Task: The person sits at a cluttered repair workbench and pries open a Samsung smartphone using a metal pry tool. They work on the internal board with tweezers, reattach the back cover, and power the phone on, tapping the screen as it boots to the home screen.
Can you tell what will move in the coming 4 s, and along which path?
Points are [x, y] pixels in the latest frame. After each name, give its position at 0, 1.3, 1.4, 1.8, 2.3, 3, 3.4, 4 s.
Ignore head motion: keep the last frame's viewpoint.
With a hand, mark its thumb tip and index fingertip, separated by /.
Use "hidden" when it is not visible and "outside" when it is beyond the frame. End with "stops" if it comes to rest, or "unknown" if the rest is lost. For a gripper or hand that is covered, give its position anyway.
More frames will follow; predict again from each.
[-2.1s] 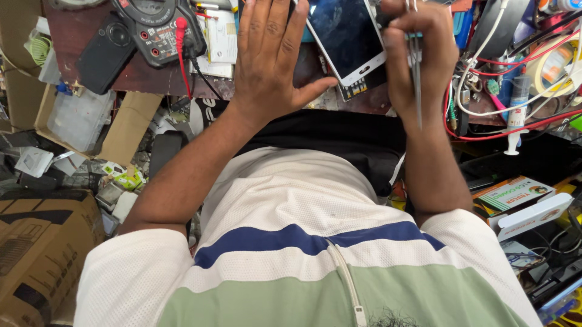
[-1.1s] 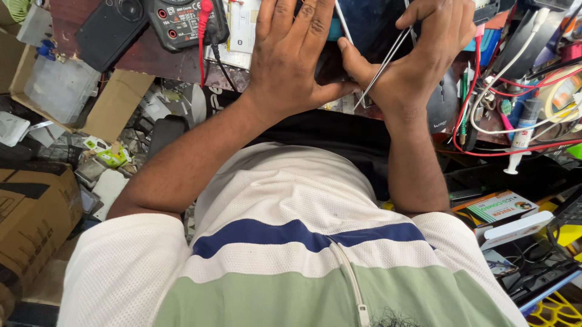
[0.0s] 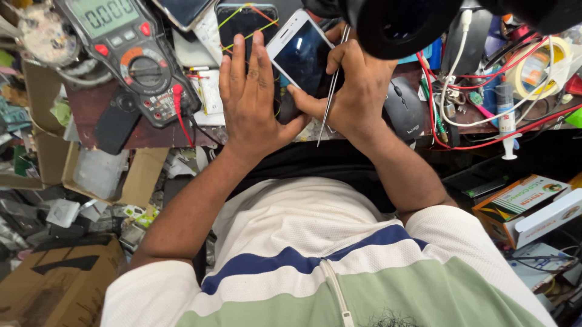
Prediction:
left hand: [307, 105]/[259, 46] [309, 96]/[264, 38] stops

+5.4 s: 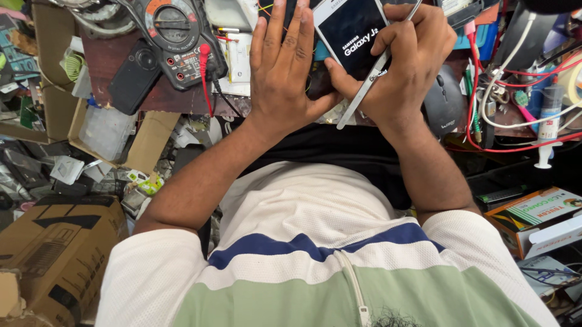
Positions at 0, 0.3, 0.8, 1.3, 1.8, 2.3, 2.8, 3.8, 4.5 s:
metal tweezers: [379, 64] [379, 62] [378, 65] [379, 66] [430, 78] [406, 74] [409, 70] [406, 80] [404, 86]
white Samsung smartphone: [356, 38] [355, 36] [355, 37] [357, 39] [362, 46] [364, 46] [367, 44] [363, 49] [361, 45]
left hand: [332, 83]/[303, 13] [338, 82]/[302, 13] [329, 83]/[303, 14] [337, 83]/[305, 16] [340, 96]/[306, 16] stops
right hand: [333, 62]/[379, 51] [331, 60]/[378, 48] [334, 60]/[380, 51] [331, 57]/[382, 48] [403, 56]/[427, 39] [368, 48]/[405, 51] [366, 35]/[406, 47] [380, 42]/[407, 56] [375, 43]/[406, 63]

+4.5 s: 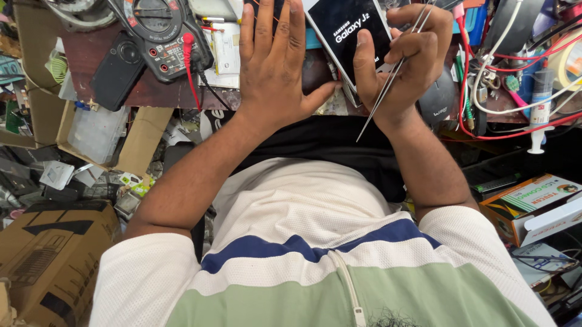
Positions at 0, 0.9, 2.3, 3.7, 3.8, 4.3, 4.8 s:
metal tweezers: [394, 73] [425, 106] [383, 119] [391, 100] [395, 101] [390, 103] [431, 102]
white Samsung smartphone: [349, 33] [351, 30] [346, 65] [357, 50] [356, 54] [351, 59] [355, 49]
battery pack with blue circuit board and wires: [365, 89] [365, 89] [330, 106] [337, 88] [336, 88] [329, 83] [333, 82]
left hand: [330, 86]/[291, 6] [326, 88]/[292, 5] [328, 138]/[330, 122] [324, 115]/[336, 71] [323, 117]/[330, 72] [326, 121]/[309, 63] [334, 116]/[317, 68]
right hand: [364, 30]/[395, 49] [401, 89]/[415, 79] [334, 137]/[374, 100] [360, 95]/[380, 77] [367, 98]/[382, 74] [364, 104]/[380, 79] [416, 88]/[427, 71]

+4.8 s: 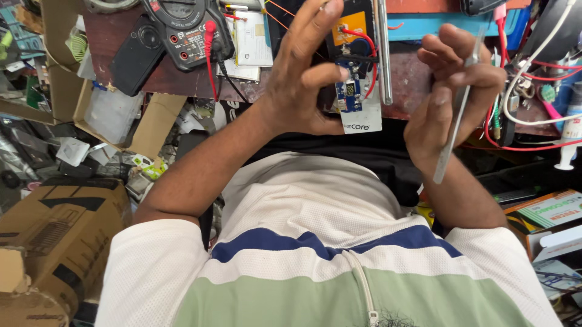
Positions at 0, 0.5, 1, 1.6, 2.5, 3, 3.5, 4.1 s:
metal tweezers: [460, 104] [431, 120] [486, 78] [477, 37] [466, 38] [463, 36] stops
white Samsung smartphone: [383, 44] [393, 35] [394, 31] [401, 17] [399, 10] [402, 8] stops
battery pack with blue circuit board and wires: [356, 77] [366, 71] [368, 68] [377, 60] stops
left hand: [352, 113]/[342, 61] [353, 117]/[357, 43] [357, 110]/[351, 48] [360, 100]/[349, 48] [356, 102]/[344, 40] [356, 98]/[345, 42] stops
right hand: [446, 89]/[458, 71] [400, 89]/[414, 69] [388, 63]/[446, 40] [385, 37]/[405, 30] [371, 43]/[391, 35] [368, 43]/[387, 33] stops

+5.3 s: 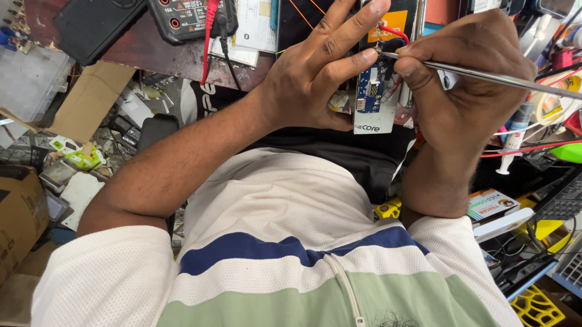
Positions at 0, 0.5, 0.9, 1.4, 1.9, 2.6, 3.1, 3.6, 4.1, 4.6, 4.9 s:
metal tweezers: [484, 75] [484, 72] [485, 69] [483, 69] [484, 73] [483, 77] [481, 79] [488, 132] [487, 121] [471, 95] [464, 94]
white Samsung smartphone: [419, 31] [419, 27] [420, 27] [420, 28] [419, 27] [419, 30] [420, 31] [412, 49] [412, 59] stops
right hand: [387, 66]/[408, 57] [386, 62]/[407, 54] [390, 65]/[407, 51] [393, 65]/[409, 52] [393, 65]/[409, 53] [387, 65]/[407, 53] [395, 68]/[413, 54] [416, 111]/[455, 84] [427, 94]/[454, 85] [421, 96]/[443, 77] [411, 93]/[425, 72]

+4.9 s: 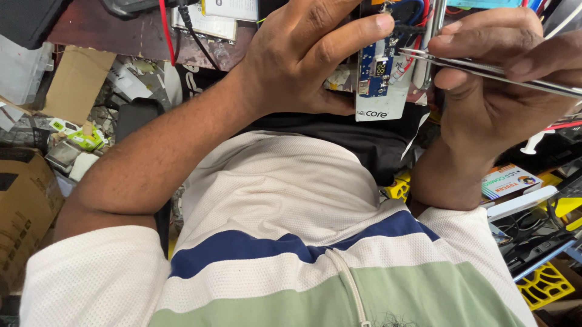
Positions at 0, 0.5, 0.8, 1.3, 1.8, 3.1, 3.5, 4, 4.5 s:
metal tweezers: [505, 76] [502, 78] [501, 78] [500, 79] [503, 77] [495, 136] [488, 141] stops
right hand: [431, 75]/[451, 43] [425, 75]/[446, 47] [425, 77]/[447, 47] [426, 75]/[442, 50] [431, 75]/[445, 45] [412, 120]/[536, 95] [408, 118]/[548, 90] [403, 117]/[557, 104] [405, 112]/[549, 100]

